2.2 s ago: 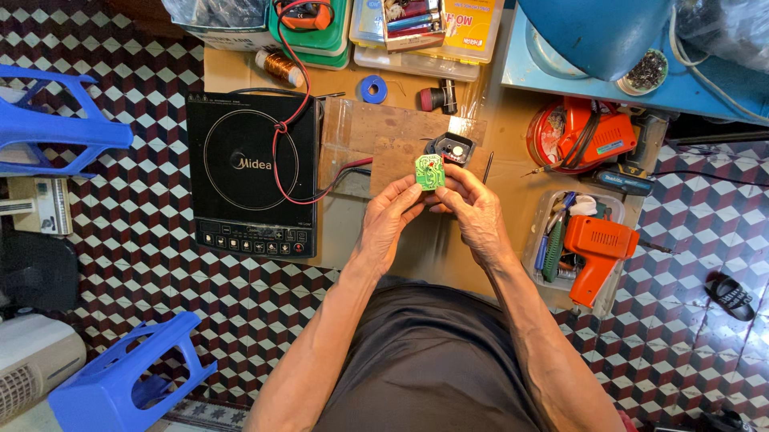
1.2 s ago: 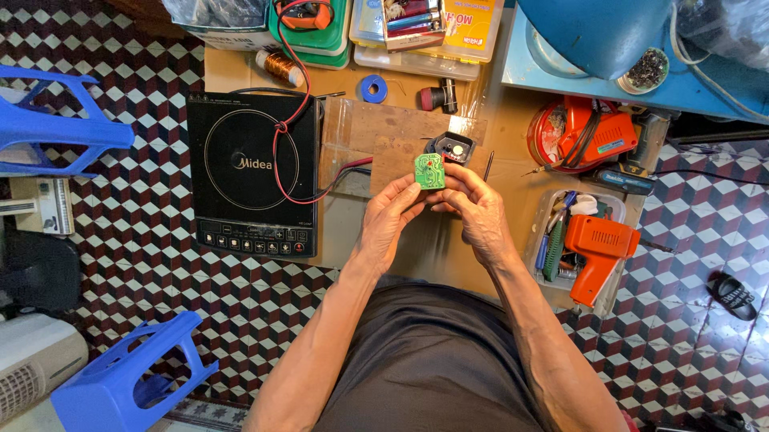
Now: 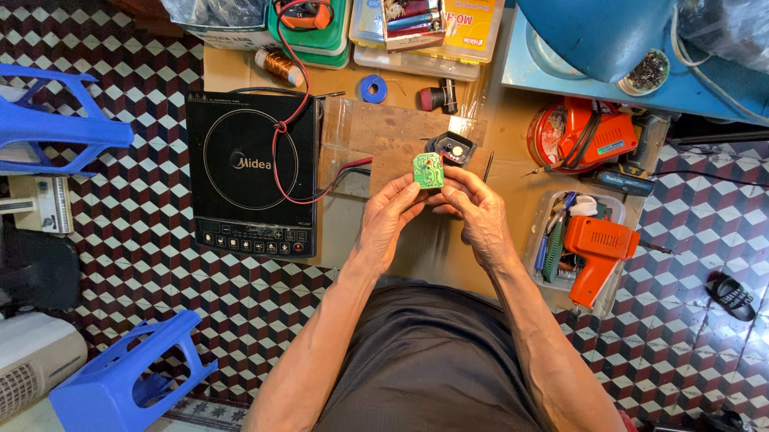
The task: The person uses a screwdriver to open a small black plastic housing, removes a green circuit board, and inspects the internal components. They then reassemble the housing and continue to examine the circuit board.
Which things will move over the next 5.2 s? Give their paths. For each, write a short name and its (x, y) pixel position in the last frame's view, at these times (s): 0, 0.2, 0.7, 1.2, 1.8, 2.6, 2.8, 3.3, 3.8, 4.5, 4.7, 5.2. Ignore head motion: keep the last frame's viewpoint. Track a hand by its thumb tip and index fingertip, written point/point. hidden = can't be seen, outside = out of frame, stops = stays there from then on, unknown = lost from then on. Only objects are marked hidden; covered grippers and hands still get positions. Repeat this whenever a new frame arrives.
right hand: (445, 188)/(441, 169) (446, 188)/(440, 169) (445, 187)/(439, 170) (445, 188)/(438, 174) (445, 188)/(440, 176) (442, 191)/(435, 181) (440, 193)/(433, 183) (440, 191)/(433, 183) (442, 189)/(434, 180) (447, 183)/(437, 178) (451, 181)/(439, 175) (448, 185)/(440, 182)

